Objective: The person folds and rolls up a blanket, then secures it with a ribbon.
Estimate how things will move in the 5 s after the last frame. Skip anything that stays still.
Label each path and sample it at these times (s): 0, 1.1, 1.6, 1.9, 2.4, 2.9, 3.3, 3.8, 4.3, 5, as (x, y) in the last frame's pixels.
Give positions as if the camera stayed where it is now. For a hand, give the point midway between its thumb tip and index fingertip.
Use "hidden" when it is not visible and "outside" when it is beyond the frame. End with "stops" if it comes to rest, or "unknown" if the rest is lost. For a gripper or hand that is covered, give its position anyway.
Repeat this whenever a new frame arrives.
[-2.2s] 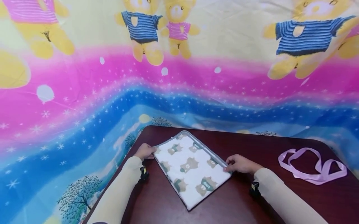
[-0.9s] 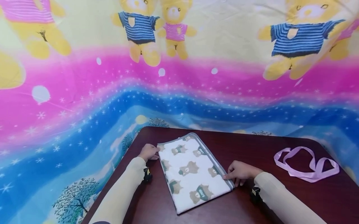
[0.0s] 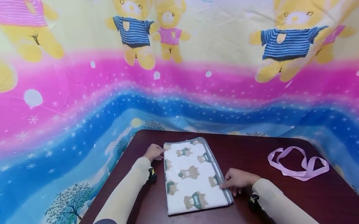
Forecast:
white bear-print blanket with gray trim: (194, 174) (204, 174) (208, 174) (208, 173) (209, 174) (208, 173) (209, 173) (208, 173) (208, 172) (208, 168)
left hand: (166, 151) (181, 147) (184, 147) (183, 148) (187, 165) (196, 202) (190, 208) (190, 206) (188, 204) (185, 192)
right hand: (227, 190) (237, 193) (242, 194) (242, 195) (239, 194) (230, 206) (233, 210) (234, 204) (232, 203) (234, 196)

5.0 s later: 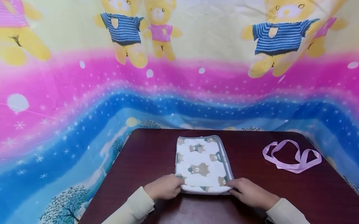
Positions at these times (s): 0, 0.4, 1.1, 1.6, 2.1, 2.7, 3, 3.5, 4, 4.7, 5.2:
left hand: (180, 190) (182, 185) (184, 179) (183, 183) (184, 183) (183, 183) (185, 180) (202, 192) (206, 194) (198, 193) (195, 193)
right hand: (228, 191) (229, 183) (231, 178) (229, 177) (229, 180) (230, 181) (231, 181) (225, 183) (215, 191) (218, 194) (225, 194)

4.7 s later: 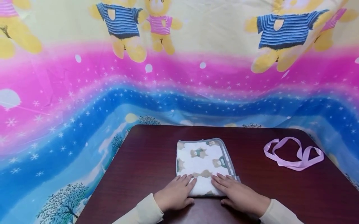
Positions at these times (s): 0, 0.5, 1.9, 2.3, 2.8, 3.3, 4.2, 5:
white bear-print blanket with gray trim: (205, 168) (205, 168) (204, 168) (204, 168) (205, 167) (206, 169) (207, 171) (208, 177)
left hand: (198, 191) (194, 191) (188, 188) (188, 188) (186, 187) (186, 184) (184, 180) (182, 182)
right hand: (218, 192) (225, 192) (229, 187) (229, 185) (229, 185) (232, 186) (232, 181) (231, 182)

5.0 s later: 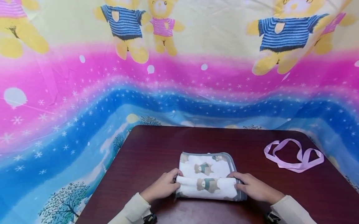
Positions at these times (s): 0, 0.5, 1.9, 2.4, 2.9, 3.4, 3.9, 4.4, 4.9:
white bear-print blanket with gray trim: (209, 177) (209, 179) (208, 178) (208, 178) (208, 178) (208, 177) (208, 176) (208, 179) (209, 185)
left hand: (183, 182) (183, 184) (204, 190) (203, 192) (197, 191) (193, 189) (192, 186) stops
right hand: (231, 183) (230, 183) (220, 191) (222, 193) (227, 194) (230, 192) (229, 188) (230, 189) (232, 190)

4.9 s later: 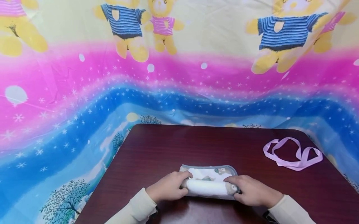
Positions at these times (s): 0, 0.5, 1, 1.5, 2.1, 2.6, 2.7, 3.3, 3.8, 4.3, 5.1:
white bear-print blanket with gray trim: (209, 183) (209, 193) (211, 196) (210, 192) (210, 190) (209, 189) (209, 189) (209, 189) (210, 190) (211, 191) (211, 187)
left hand: (191, 185) (188, 188) (188, 186) (187, 181) (188, 176) (196, 183) (198, 186) (196, 190) (193, 178) (189, 178) (188, 186)
right hand: (231, 188) (232, 192) (231, 191) (230, 184) (228, 179) (219, 191) (220, 192) (223, 193) (232, 183) (236, 186) (233, 172)

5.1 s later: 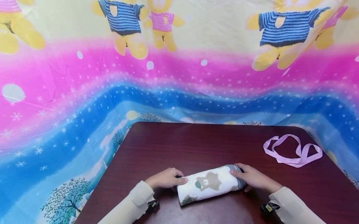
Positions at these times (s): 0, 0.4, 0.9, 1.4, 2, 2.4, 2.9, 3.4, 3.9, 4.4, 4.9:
white bear-print blanket with gray trim: (211, 184) (210, 185) (211, 188) (212, 189) (213, 186) (214, 186) (212, 180) (212, 177) (211, 177) (210, 176) (207, 174)
left hand: (188, 183) (189, 190) (189, 197) (188, 194) (185, 191) (187, 193) (184, 177) (184, 167) (186, 162) (190, 155) (193, 148)
right hand: (233, 170) (236, 166) (234, 167) (233, 170) (231, 167) (231, 170) (234, 174) (234, 178) (232, 182) (229, 187) (222, 188)

